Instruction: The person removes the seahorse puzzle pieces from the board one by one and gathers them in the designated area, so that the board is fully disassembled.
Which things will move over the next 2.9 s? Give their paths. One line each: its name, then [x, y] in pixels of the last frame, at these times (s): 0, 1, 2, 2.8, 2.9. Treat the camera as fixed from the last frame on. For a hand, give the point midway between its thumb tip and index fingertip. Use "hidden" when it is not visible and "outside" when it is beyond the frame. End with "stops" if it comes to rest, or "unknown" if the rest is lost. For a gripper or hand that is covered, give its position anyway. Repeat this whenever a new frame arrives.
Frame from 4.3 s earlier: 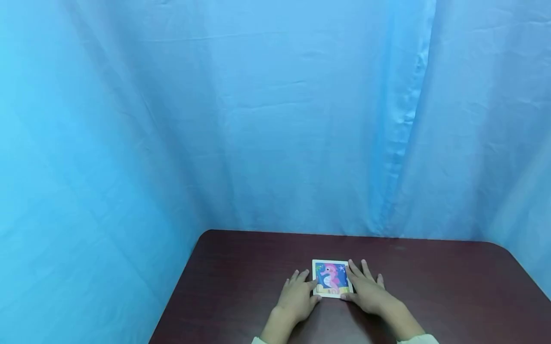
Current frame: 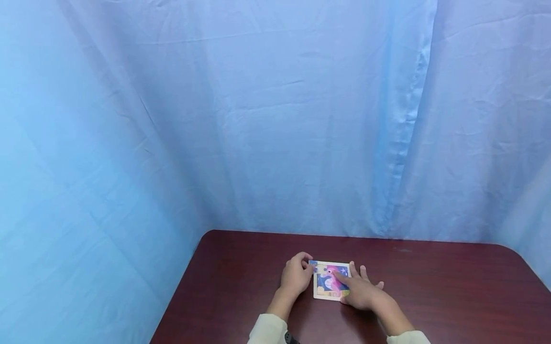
blue and green corner puzzle piece: [313, 265] [287, 268] [284, 267] stops
left hand: [316, 260] [290, 262] [287, 261] stops

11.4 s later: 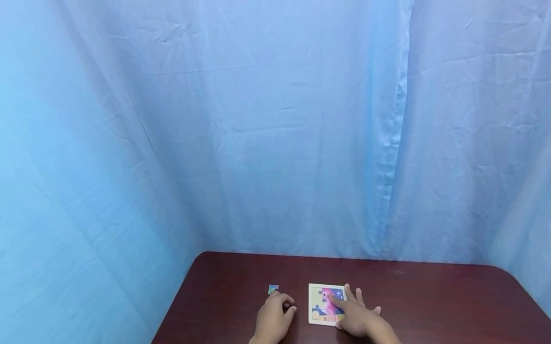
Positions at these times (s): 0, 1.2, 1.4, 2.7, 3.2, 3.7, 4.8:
blue and yellow corner puzzle piece: [317, 314] [317, 314] [317, 314] [318, 314] [318, 312] [314, 311] [293, 317]
left hand: [300, 304] [321, 308] [322, 311] [319, 310] [321, 306] [319, 306] [297, 309]

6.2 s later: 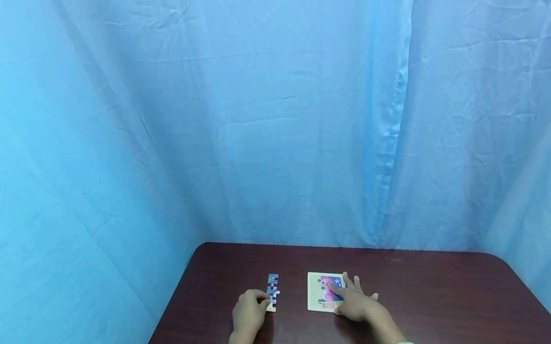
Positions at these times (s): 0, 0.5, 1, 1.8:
left hand: [274, 296] [273, 296] [274, 299] [289, 297]

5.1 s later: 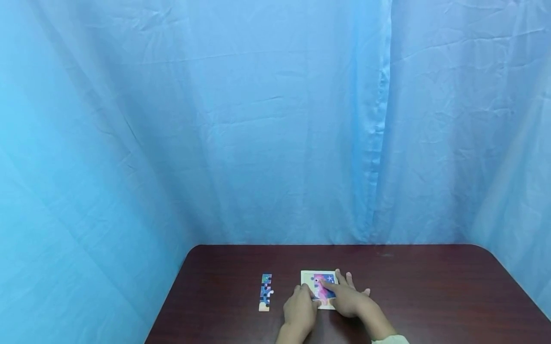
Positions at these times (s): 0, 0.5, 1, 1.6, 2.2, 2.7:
pink seahorse tail puzzle piece: [324, 301] [322, 300] [320, 299] [315, 300] [306, 300] [294, 298]
left hand: [321, 297] [320, 297] [318, 297] [314, 297] [305, 296] [292, 293]

